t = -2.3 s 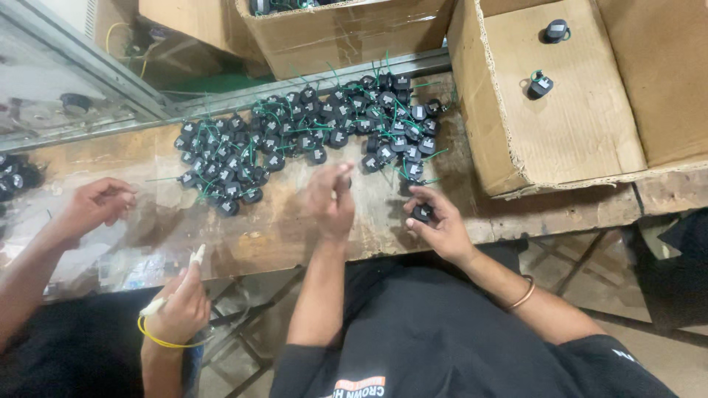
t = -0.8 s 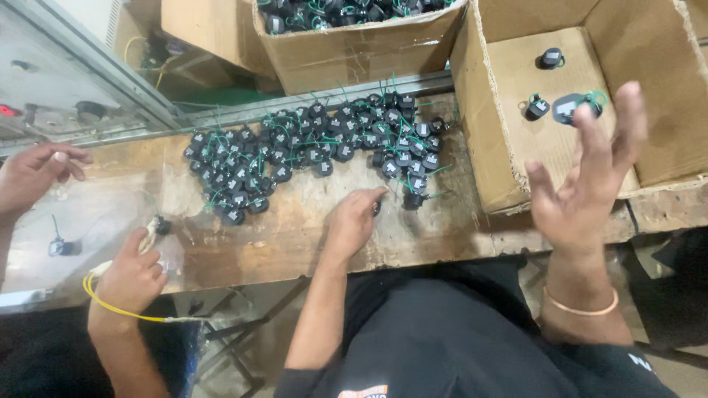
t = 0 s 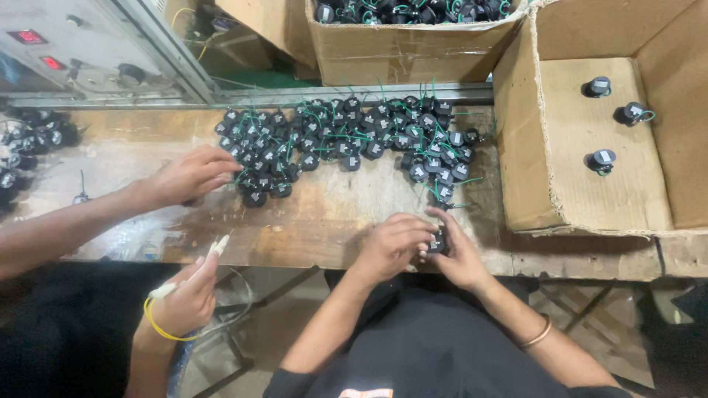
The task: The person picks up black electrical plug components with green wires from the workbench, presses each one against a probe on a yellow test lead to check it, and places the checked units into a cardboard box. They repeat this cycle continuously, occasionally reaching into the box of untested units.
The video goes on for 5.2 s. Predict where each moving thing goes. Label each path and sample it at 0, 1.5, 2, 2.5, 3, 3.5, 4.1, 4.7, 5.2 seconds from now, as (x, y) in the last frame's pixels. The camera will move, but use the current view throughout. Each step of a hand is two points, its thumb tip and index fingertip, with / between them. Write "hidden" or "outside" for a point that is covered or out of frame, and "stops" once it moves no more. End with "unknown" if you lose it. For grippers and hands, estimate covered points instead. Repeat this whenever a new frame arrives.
black plug with green wire: (437, 239) (433, 243) (434, 247) (443, 247) (442, 252) (436, 251) (438, 251) hidden hidden
black plug with green wire: hidden (397, 177) (397, 177) (374, 199) (430, 247) (422, 243) (458, 256) (459, 251) (467, 254)
black plug with green wire: hidden hidden hidden hidden (427, 168) (427, 168) (414, 179) (442, 242) (450, 250)
left hand: (421, 244)/(427, 237) (427, 226)/(435, 218) (407, 215)/(394, 215) (381, 196)/(379, 189) (429, 223)/(437, 214) (434, 242)/(418, 234) (401, 179)/(406, 171) (435, 236)/(433, 228) (424, 209)/(416, 212)
right hand: (430, 257)/(430, 212) (425, 256)/(424, 233) (423, 258)/(424, 238) (429, 250)/(422, 236) (421, 263)/(422, 229) (420, 257)/(425, 233) (429, 267)/(443, 258) (430, 259)/(435, 239) (438, 268)/(438, 245)

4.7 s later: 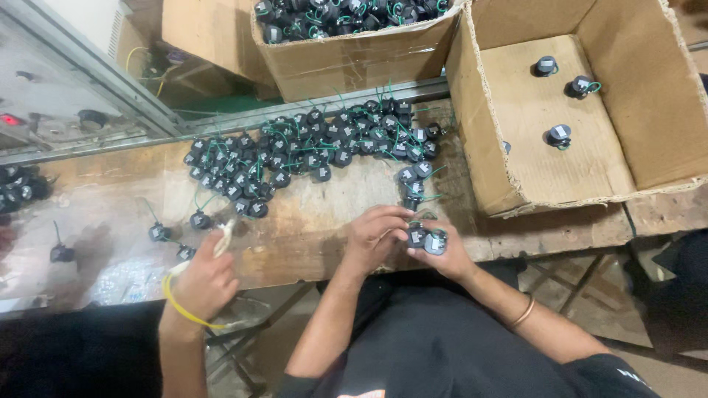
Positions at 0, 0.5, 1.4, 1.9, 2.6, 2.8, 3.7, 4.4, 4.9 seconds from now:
black plug with green wire: hidden hidden (418, 228) (425, 224) (411, 232) (413, 233) (413, 240) (511, 117) (514, 98)
black plug with green wire: (436, 242) (441, 245) (443, 217) (443, 226) (440, 231) (443, 232) (442, 241) (555, 160) (629, 151)
black plug with green wire: (416, 237) (423, 243) (429, 207) (430, 210) (424, 218) (427, 217) (425, 228) (520, 144) (524, 157)
left hand: (409, 232)/(405, 225) (396, 208)/(389, 212) (370, 211)/(376, 206) (405, 227)/(398, 221) (470, 344)/(505, 343) (482, 341)/(539, 346) (464, 345)/(499, 352) unknown
right hand: (411, 255)/(413, 235) (417, 262)/(414, 240) (433, 226)/(420, 200) (419, 238)/(419, 208) (417, 245)/(413, 216) (420, 247)/(416, 217) (418, 258)/(414, 228) (528, 173)/(553, 133) (520, 183)/(511, 172)

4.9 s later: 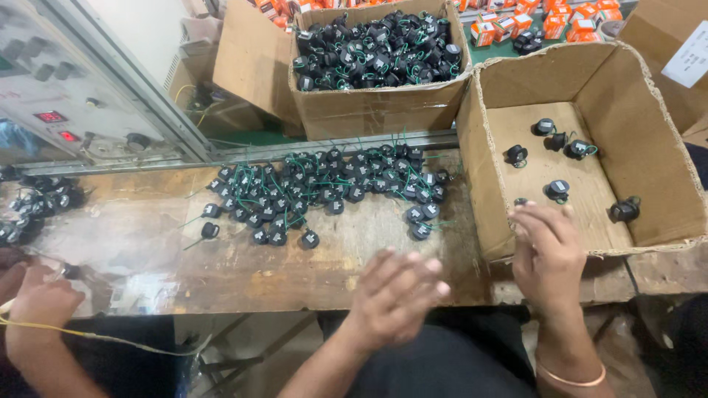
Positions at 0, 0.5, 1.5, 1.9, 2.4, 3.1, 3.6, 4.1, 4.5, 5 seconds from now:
black plug with green wire: hidden hidden (349, 248) (410, 279) (404, 289) (414, 278) (421, 288) (419, 288) (413, 286) (415, 282)
black plug with green wire: hidden hidden hidden (342, 235) (342, 235) (352, 257) (408, 282) stops
black plug with green wire: (310, 239) (310, 239) (310, 239) (310, 239) (310, 239) (310, 239) (310, 239) (310, 239) (319, 250) (306, 265)
left hand: (429, 293)/(438, 286) (367, 199)/(353, 179) (354, 252)/(352, 246) (399, 267)/(408, 259) (384, 279)/(370, 273) (354, 255)/(356, 245) (389, 282)/(396, 272) (353, 267)/(345, 265) (329, 251)/(318, 239) (315, 263)/(307, 253)
right hand: (519, 233)/(510, 222) (401, 293)/(392, 282) (407, 287)/(402, 261) (405, 292)/(399, 269) (398, 300)/(397, 282) (403, 291)/(403, 255) (404, 297)/(399, 278) (403, 294)/(403, 276) (403, 290)/(394, 281) (406, 287)/(397, 277)

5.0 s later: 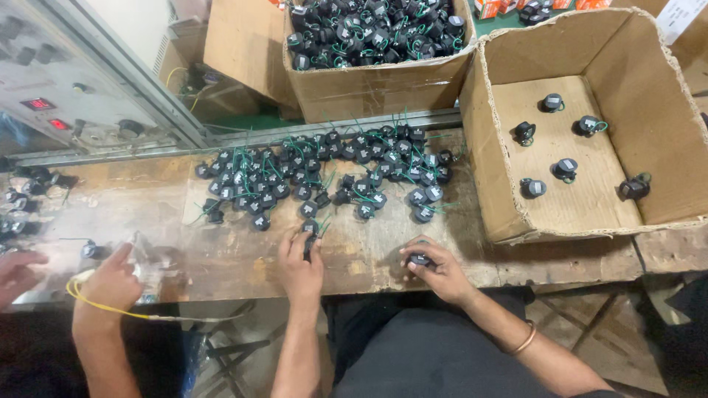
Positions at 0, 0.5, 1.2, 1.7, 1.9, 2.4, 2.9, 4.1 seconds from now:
black plug with green wire: (420, 261) (416, 256) (417, 259) (418, 262) (418, 263) (417, 262) (413, 270) (432, 245)
black plug with green wire: (310, 245) (358, 264) (397, 292) (428, 279) (435, 269) (435, 268) (431, 277) (450, 251)
black plug with green wire: (310, 228) (310, 228) (310, 228) (323, 233) (315, 236) (349, 238) (402, 273) (418, 265)
left hand: (319, 244)/(310, 234) (360, 264)/(361, 253) (399, 281)/(384, 272) (334, 232)/(326, 219) (321, 232)/(319, 224) (349, 236)/(345, 229) (405, 271)/(400, 261) (403, 258)/(406, 251)
right hand: (411, 265)/(402, 256) (405, 272)/(401, 242) (401, 302)/(395, 280) (404, 292)/(410, 279) (406, 280)/(405, 262) (410, 279)/(402, 245) (407, 291)/(409, 271) (428, 261)/(422, 241)

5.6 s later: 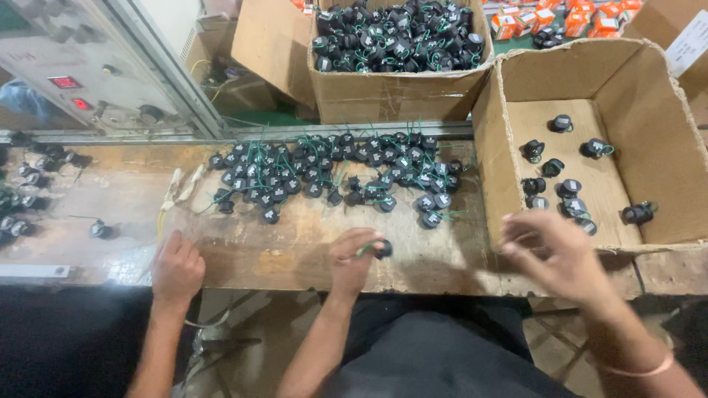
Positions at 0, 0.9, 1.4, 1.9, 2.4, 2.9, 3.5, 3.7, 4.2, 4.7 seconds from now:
black plug with green wire: (382, 249) (412, 269) (411, 274) (418, 279) hidden hidden hidden hidden (406, 266) (403, 272)
black plug with green wire: (353, 198) (353, 198) (349, 228) (405, 269) (419, 283) (413, 278) (405, 275) (404, 274) (408, 267) (407, 274)
black plug with green wire: hidden hidden (365, 223) (365, 223) (365, 223) (365, 223) (355, 217) (373, 200) (357, 231) (401, 269)
left hand: (383, 246)/(382, 235) (369, 225)/(355, 216) (353, 231)/(343, 214) (420, 275)/(421, 260) (414, 292)/(410, 282) (412, 290)/(401, 279) (363, 233)/(350, 218) (378, 253)/(373, 223) (366, 238)/(357, 221) (393, 262)/(393, 254)
right hand: (506, 246)/(503, 216) (402, 283)/(402, 266) (406, 282)/(396, 265) (407, 286)/(399, 265) (404, 298)/(402, 282) (405, 295)/(403, 282) (396, 287)/(388, 270) (395, 288)/(383, 256) (399, 274)/(391, 250) (392, 284)/(389, 261)

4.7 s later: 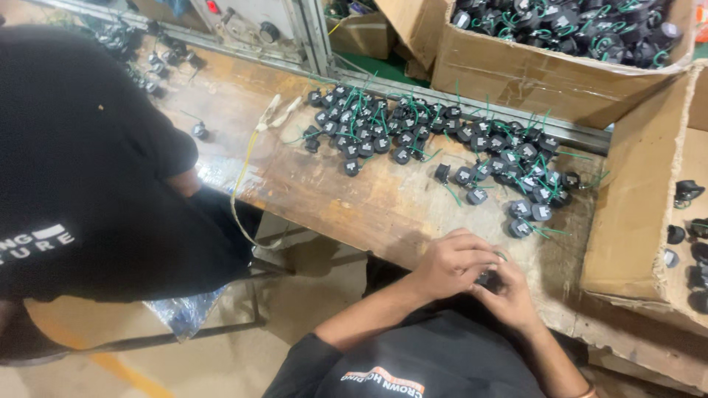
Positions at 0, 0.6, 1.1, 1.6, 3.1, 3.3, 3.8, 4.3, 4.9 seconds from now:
black plug with green wire: (488, 281) hidden hidden hidden hidden hidden hidden (444, 259) (448, 260)
black plug with green wire: (485, 276) (474, 282) (489, 289) (451, 281) (440, 287) (434, 281) (448, 269) (463, 268) (479, 264)
left hand: (487, 268)/(493, 260) (438, 248)/(434, 248) (359, 123)/(339, 114) (401, 117)/(386, 107) (400, 175)/(380, 153) (424, 197)/(398, 169) (400, 202)/(394, 181) (403, 233)/(415, 227) (424, 243)/(430, 234)
right hand: (468, 287)/(475, 263) (462, 293)/(470, 275) (455, 288)/(471, 284) (421, 282)/(436, 276) (414, 286)/(409, 265) (413, 280)/(408, 256) (423, 268)/(423, 238) (433, 272)/(429, 247) (449, 273)/(448, 239)

